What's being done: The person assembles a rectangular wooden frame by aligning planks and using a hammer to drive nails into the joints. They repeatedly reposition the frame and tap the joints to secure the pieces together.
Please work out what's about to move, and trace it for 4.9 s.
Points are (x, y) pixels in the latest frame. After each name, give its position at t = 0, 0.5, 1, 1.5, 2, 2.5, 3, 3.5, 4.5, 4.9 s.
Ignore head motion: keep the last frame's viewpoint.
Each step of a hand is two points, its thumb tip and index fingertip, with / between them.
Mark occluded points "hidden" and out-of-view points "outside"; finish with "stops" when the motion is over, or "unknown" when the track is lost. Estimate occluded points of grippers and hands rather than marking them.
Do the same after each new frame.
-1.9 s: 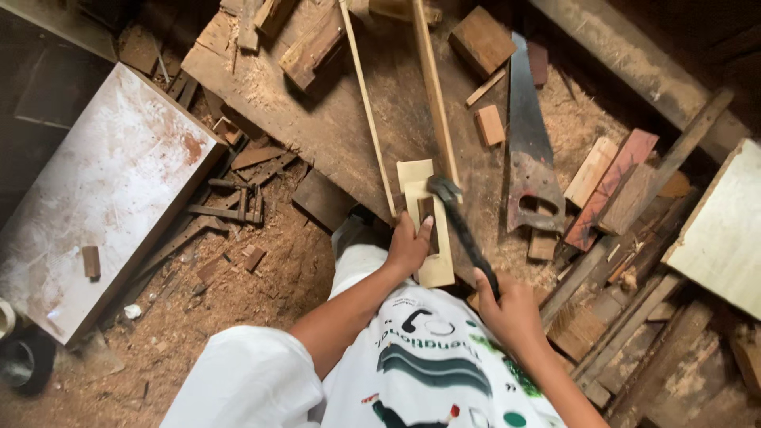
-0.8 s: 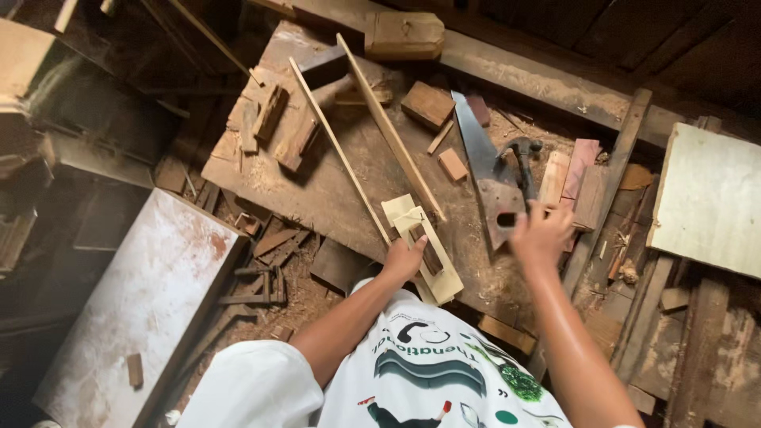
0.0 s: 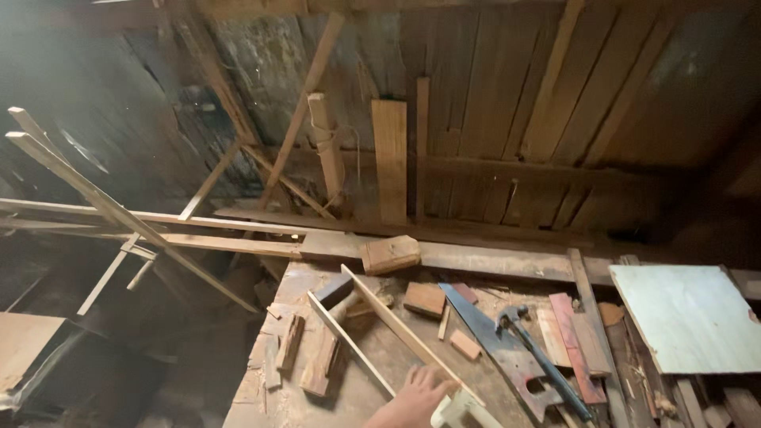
black claw hammer: (537, 354) (537, 354) (537, 354) (537, 354) (537, 354) (545, 337) (505, 414) (496, 414) outside (564, 419)
long wooden plank frame: (386, 345) (376, 342) (371, 318) (382, 312) (387, 312) (393, 316) (399, 314) (398, 307) stops
short pale board with dark handle block: (473, 414) (495, 372) (504, 370) stops
left hand: (443, 425)/(455, 383) (424, 407)/(464, 365) (430, 401)/(440, 348) (432, 390)/(449, 339) (426, 388)/(442, 343) (428, 391)/(441, 344) (433, 394)/(455, 333) (437, 375)/(450, 326) stops
right hand: (498, 413)/(509, 377) (491, 390)/(520, 360) (472, 381)/(484, 368) (478, 407)/(485, 393) (528, 368)/(547, 365) (541, 374)/(557, 381) outside outside outside outside

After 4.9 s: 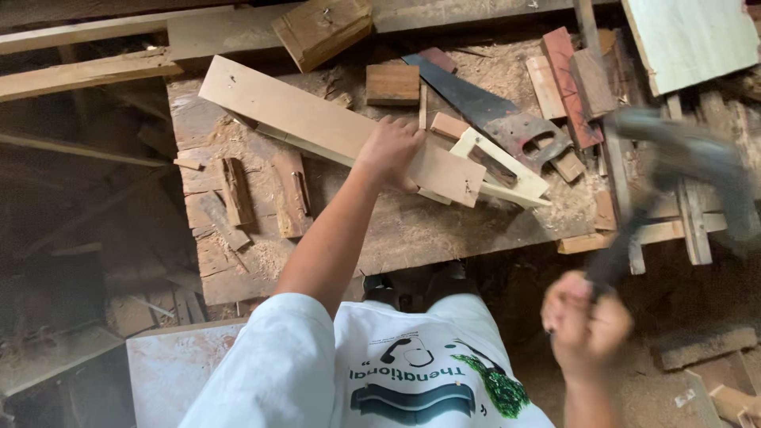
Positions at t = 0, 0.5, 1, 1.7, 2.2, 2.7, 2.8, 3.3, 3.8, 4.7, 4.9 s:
black claw hammer: (636, 220) (544, 208) (637, 162) (566, 104) (586, 93) stops
long wooden plank frame: (341, 132) (343, 141) (398, 166) (463, 139) (511, 120) (463, 126) (455, 131) (401, 121) (369, 112) (410, 131) (410, 131)
rough brown wood block: (291, 193) (291, 193) (291, 193) (291, 193) (291, 193) (291, 193) (291, 193) (291, 193) (291, 193) (333, 190) (345, 178)
left hand: (411, 190)/(416, 139) (407, 195)/(417, 139) (413, 178)/(413, 146) (438, 172)/(440, 156) (440, 237)/(426, 240) (421, 219)/(415, 227) (414, 219)/(406, 227) (380, 193)/(361, 200) (335, 202)/(285, 193) (327, 202)/(336, 201) (372, 203)/(333, 181)
right hand: (569, 291)/(553, 301) (529, 265)/(524, 285) (597, 202)/(601, 212) (552, 148)/(565, 135) (522, 246)/(521, 201) (518, 251)/(511, 201) (513, 253)/(504, 203) (465, 227)/(467, 192) (464, 206)/(483, 176) (473, 212)/(492, 178) (466, 211)/(491, 174)

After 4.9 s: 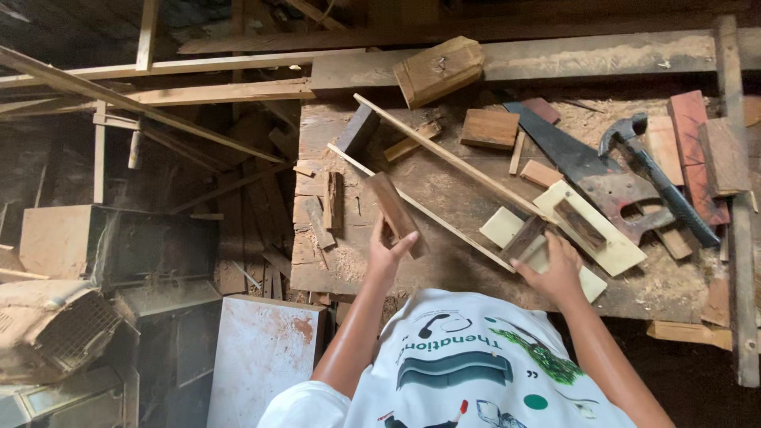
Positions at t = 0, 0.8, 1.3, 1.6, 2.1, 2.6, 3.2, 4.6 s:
black claw hammer: (658, 178) (658, 178) (658, 178) (658, 178) (658, 178) (654, 173) (676, 188) (677, 189)
long wooden plank frame: (442, 190) (442, 190) (442, 190) (442, 190) (442, 190) (442, 190) (442, 190) (484, 217)
rough brown wood block: (396, 214) (466, 239) (529, 221) (558, 204) (490, 183) (474, 196) stops
small light orange wood block: (541, 175) (541, 175) (541, 175) (541, 175) (541, 175) (541, 175) (538, 192) (484, 189)
left hand: (416, 240)/(388, 212) (443, 257)/(474, 203) (445, 231)/(433, 199) (427, 255)/(422, 220) (408, 264)/(420, 228) (434, 246)/(446, 225) (512, 203)/(527, 186) (445, 202)/(449, 180)
right hand: (514, 264)/(550, 232) (481, 276)/(502, 225) (517, 252)/(559, 228) (540, 235)/(583, 220) (487, 207)/(516, 173) (637, 211)/(663, 201) (652, 243)/(667, 234) (620, 246)/(621, 268)

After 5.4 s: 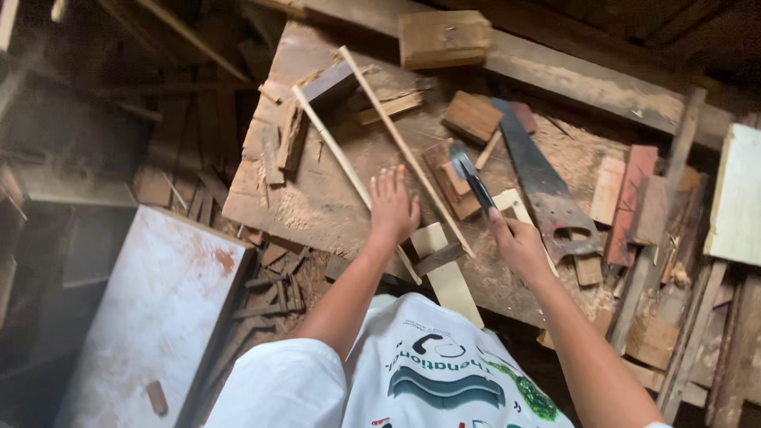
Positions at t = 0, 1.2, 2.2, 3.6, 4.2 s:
black claw hammer: (478, 190) (498, 243) (555, 276) (550, 338) (557, 333)
long wooden plank frame: (380, 172) (388, 175) (329, 28) (345, 75) (345, 75)
rough brown wood block: (449, 184) (449, 184) (449, 184) (449, 183) (436, 196)
small light orange wood block: (457, 178) (457, 178) (457, 178) (457, 178) (525, 176)
left hand: (417, 195)/(401, 165) (451, 197)/(434, 206) (358, 64)/(359, 64) (465, 236)/(485, 196) (501, 193)/(504, 180)
right hand: (490, 211)/(499, 243) (491, 266)/(497, 293) (528, 302)/(529, 330) (515, 361)/(500, 382) (521, 359)/(505, 379)

